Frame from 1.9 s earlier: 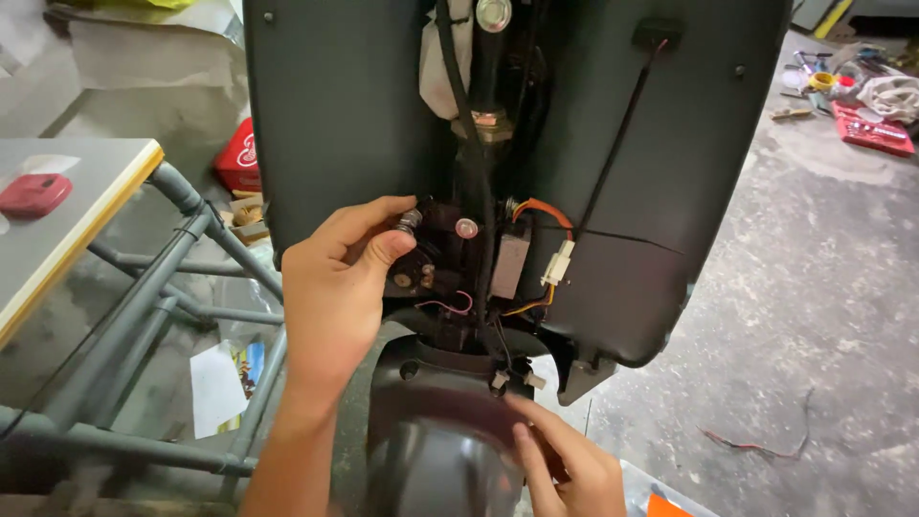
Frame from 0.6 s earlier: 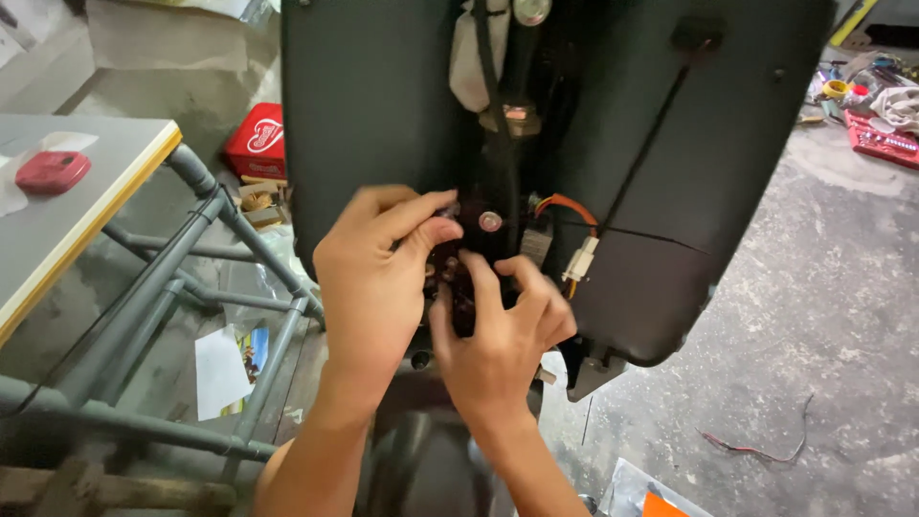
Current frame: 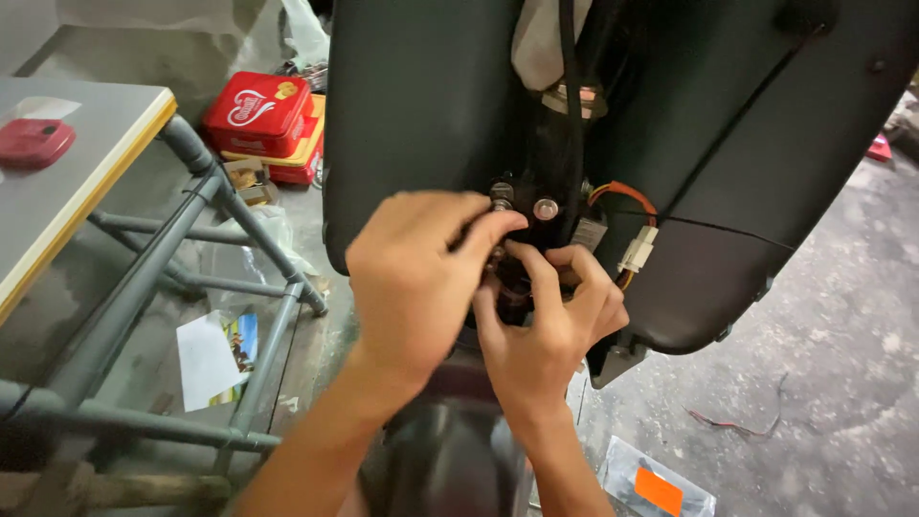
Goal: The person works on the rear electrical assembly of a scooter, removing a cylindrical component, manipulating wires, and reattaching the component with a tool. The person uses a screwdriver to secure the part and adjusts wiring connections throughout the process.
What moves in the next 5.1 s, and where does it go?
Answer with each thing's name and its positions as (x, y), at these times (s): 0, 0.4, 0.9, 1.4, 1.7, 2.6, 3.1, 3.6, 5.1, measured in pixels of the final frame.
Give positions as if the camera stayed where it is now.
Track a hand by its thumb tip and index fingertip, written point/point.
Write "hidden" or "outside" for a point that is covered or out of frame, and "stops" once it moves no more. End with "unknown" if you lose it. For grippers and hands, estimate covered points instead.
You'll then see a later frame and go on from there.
round black horn with bracket: (492, 263) (483, 259) (472, 255) (461, 251) (454, 257) (464, 263) hidden hidden hidden
silver bolt with washer: (501, 204) (498, 206) (494, 210) hidden hidden hidden hidden (484, 215) (483, 217)
left hand: (508, 225)/(486, 218) (496, 226)/(492, 182) (476, 221)/(470, 191) (454, 219)/(452, 198) (442, 236)/(453, 222) (464, 222)/(464, 205) (451, 228)/(447, 218) (474, 237)/(458, 216) (474, 240)/(461, 205)
right hand: (493, 282)/(518, 250) (482, 281)/(507, 247) (478, 279)/(498, 250) (470, 285)/(491, 254) (443, 288)/(500, 241) (435, 272)/(487, 239) (429, 276)/(489, 237) (451, 276)/(496, 239) (451, 273)/(500, 238)

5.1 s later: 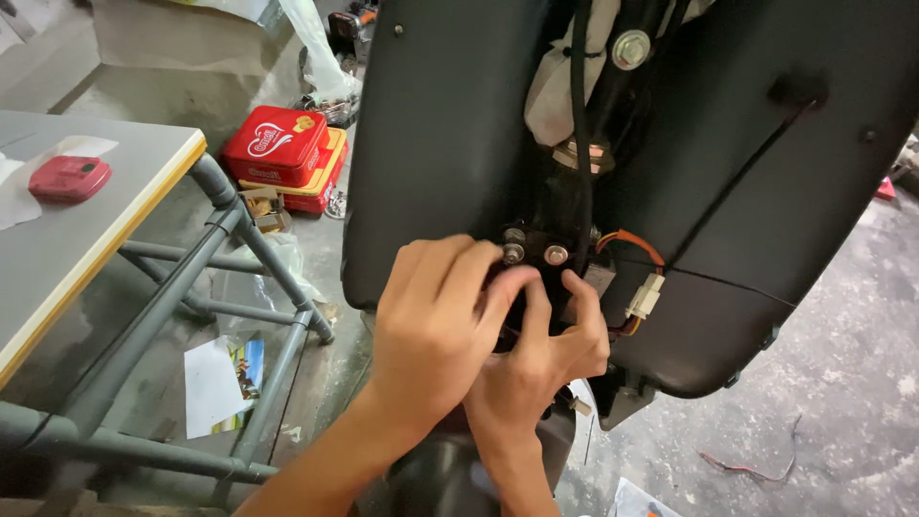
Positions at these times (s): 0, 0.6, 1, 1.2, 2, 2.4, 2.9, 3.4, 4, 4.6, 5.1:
left hand: (509, 278)/(499, 245) (511, 266)/(498, 255) (503, 278)/(498, 241) (501, 261)/(488, 252) (397, 255)/(388, 242) (500, 272)/(491, 262) (508, 269)/(493, 257) (518, 283)/(499, 259) (515, 275)/(509, 260) (515, 275)/(502, 262) (464, 295)/(455, 268)
right hand: (479, 306)/(529, 274) (482, 305)/(528, 273) (480, 303)/(526, 274) (477, 304)/(522, 275) (448, 312)/(512, 281) (472, 305)/(519, 275) (483, 305)/(523, 276) (484, 311)/(530, 278) (485, 308)/(528, 276) (485, 308)/(528, 277) (546, 416)/(618, 390)

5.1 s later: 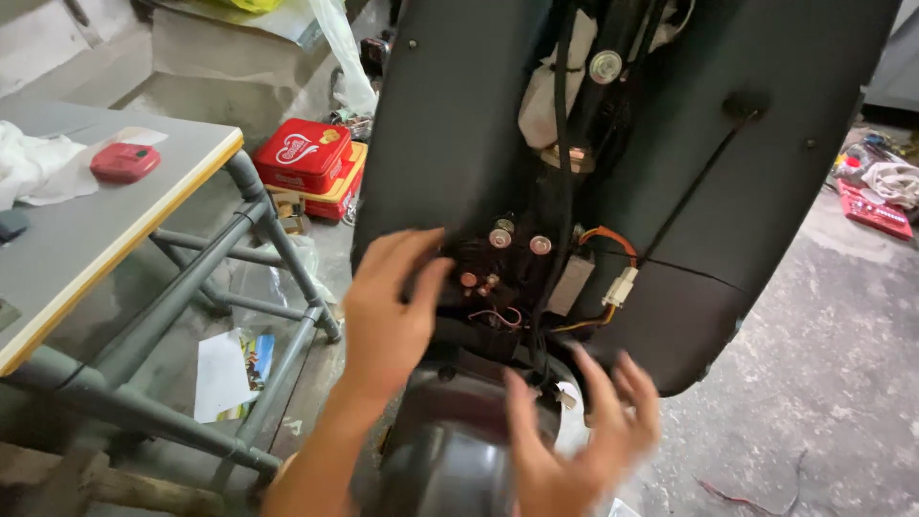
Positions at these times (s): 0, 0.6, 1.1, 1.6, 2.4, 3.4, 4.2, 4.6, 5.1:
left hand: (450, 265)/(443, 240) (445, 286)/(455, 276) (446, 294)/(455, 280) (445, 300)/(452, 285) (452, 327)/(451, 313) (473, 309)/(472, 312) (466, 309)/(467, 309) (469, 303)/(461, 305) (469, 319)/(473, 300)
right hand: (520, 380)/(582, 355) (534, 392)/(567, 354) (462, 340)/(506, 284) (459, 341)/(497, 287) (533, 410)/(554, 364) (513, 374)/(507, 315) (501, 381)/(508, 317) (535, 379)/(537, 337) (507, 393)/(527, 361)

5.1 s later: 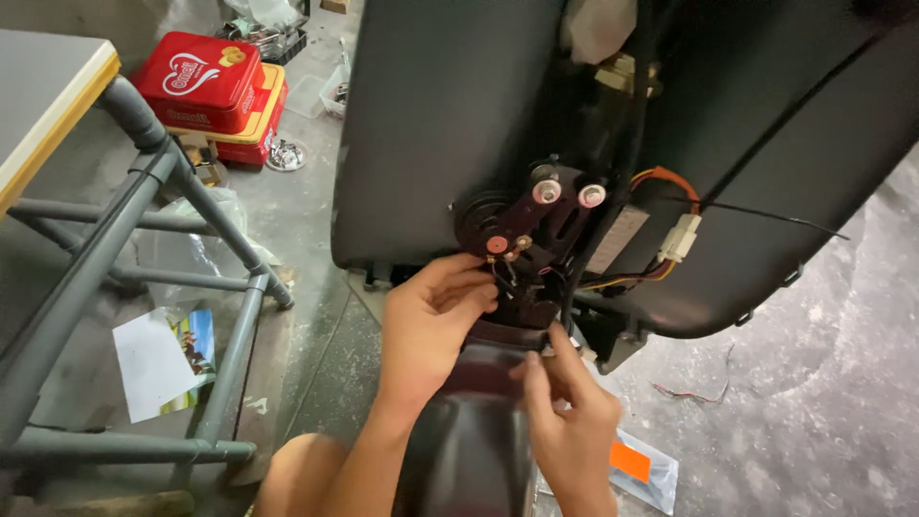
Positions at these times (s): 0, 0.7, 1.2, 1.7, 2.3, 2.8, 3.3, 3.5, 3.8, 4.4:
metal T-handle socket wrench: (531, 504) (531, 504) (531, 504) (531, 504) (531, 504) (531, 504) (570, 503) (583, 503) (579, 476) (540, 231)
thin pink wire: (505, 276) (504, 273) (499, 276) (507, 277) (540, 268) (518, 245) stops
left hand: (485, 285)/(485, 261) (502, 293)/(486, 265) (505, 306)/(494, 271) (497, 277)/(481, 261) (518, 273)/(512, 261) (518, 308)/(505, 275) (457, 323)/(454, 316) (588, 430)/(596, 395) (567, 495)/(561, 485) (529, 272)/(514, 244)
right hand: (532, 362)/(550, 324) (523, 341)/(521, 312) (507, 351)/(503, 336) (534, 488)/(522, 469) (661, 501)/(651, 479) (597, 480)/(601, 473) (548, 493)/(567, 497) (582, 503)/(596, 507) (616, 487)/(619, 453) (588, 199)/(559, 127)

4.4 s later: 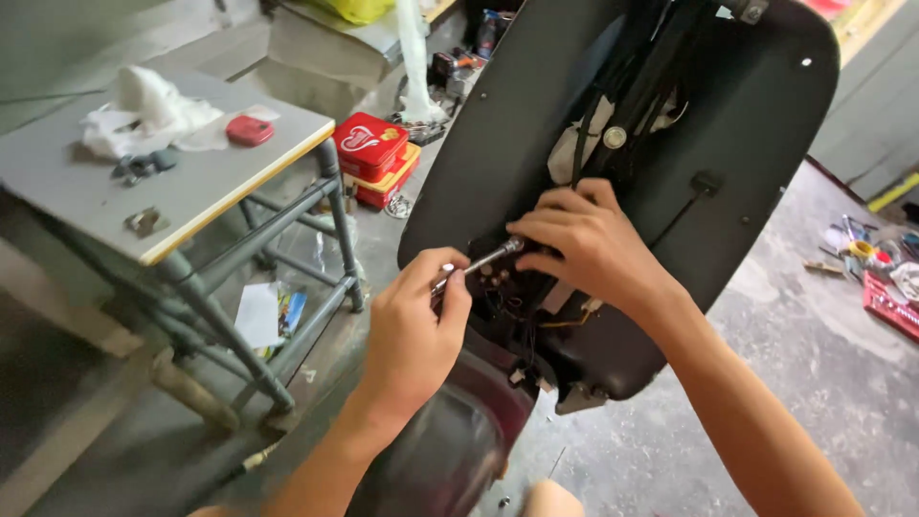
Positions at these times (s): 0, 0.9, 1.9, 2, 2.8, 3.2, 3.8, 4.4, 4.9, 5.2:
round black horn with bracket: (488, 261) (505, 262) hidden hidden hidden hidden hidden (489, 240) (490, 262) (501, 271)
metal T-handle socket wrench: (474, 266) (500, 255) (507, 242) (511, 245) (520, 272) (515, 292) (516, 302) (421, 270) (424, 229) (423, 253)
left hand: (459, 276)/(457, 264) (488, 272)/(486, 268) (492, 265)/(481, 264) (491, 272)/(484, 266) (475, 293)/(484, 288) (464, 286)/(466, 285) (480, 287)/(473, 283) (450, 281)/(442, 247) (462, 272)/(455, 231) (460, 270)/(457, 248)
right hand: (525, 271)/(515, 232) (526, 257)/(519, 226) (523, 251)/(514, 226) (523, 250)/(511, 229) (514, 252)/(503, 232) (517, 254)/(503, 233) (518, 248)/(501, 233) (515, 255)/(495, 236) (504, 258)/(488, 238) (501, 276)/(490, 233)

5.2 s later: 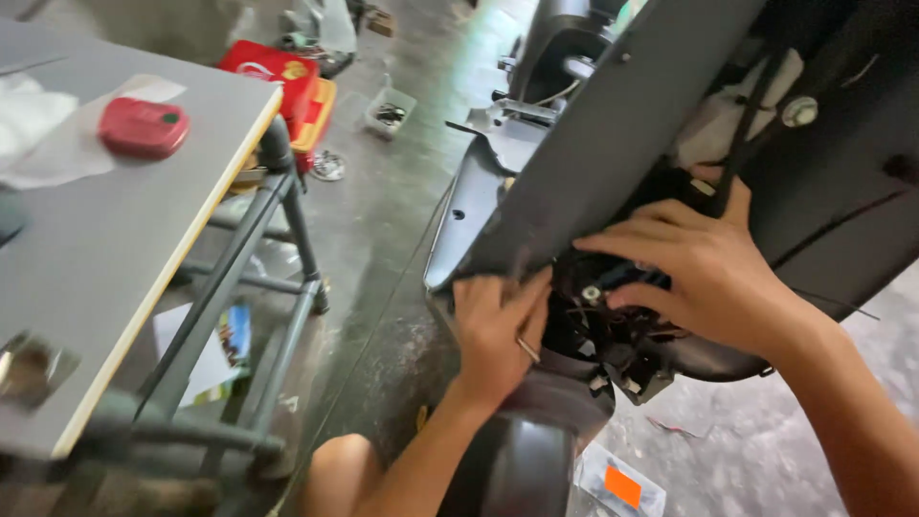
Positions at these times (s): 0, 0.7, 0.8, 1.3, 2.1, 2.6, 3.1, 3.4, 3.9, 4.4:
round black horn with bracket: (583, 281) (573, 291) (572, 292) (575, 294) (581, 294) (583, 294) (585, 293) (582, 293) (610, 291) (626, 280)
metal T-handle socket wrench: (514, 290) (525, 288) (526, 287) (530, 289) (533, 287) (534, 288) (536, 286) (525, 291) (550, 333) (539, 474)
left hand: (544, 293)/(546, 270) (541, 301)/(530, 276) (540, 298)/(530, 279) (546, 313)/(534, 282) (550, 313)/(539, 281) (554, 311)/(540, 280) (554, 311)/(544, 280) (559, 313)/(544, 280) (537, 367)/(545, 306) outside/(530, 446)
right hand: (614, 300)/(590, 245) (615, 311)/(595, 265) (608, 313)/(593, 266) (606, 315)/(591, 269) (616, 315)/(596, 265) (613, 315)/(600, 270) (622, 314)/(599, 266) (618, 321)/(587, 259) (646, 308)/(613, 265) (663, 287)/(625, 249)

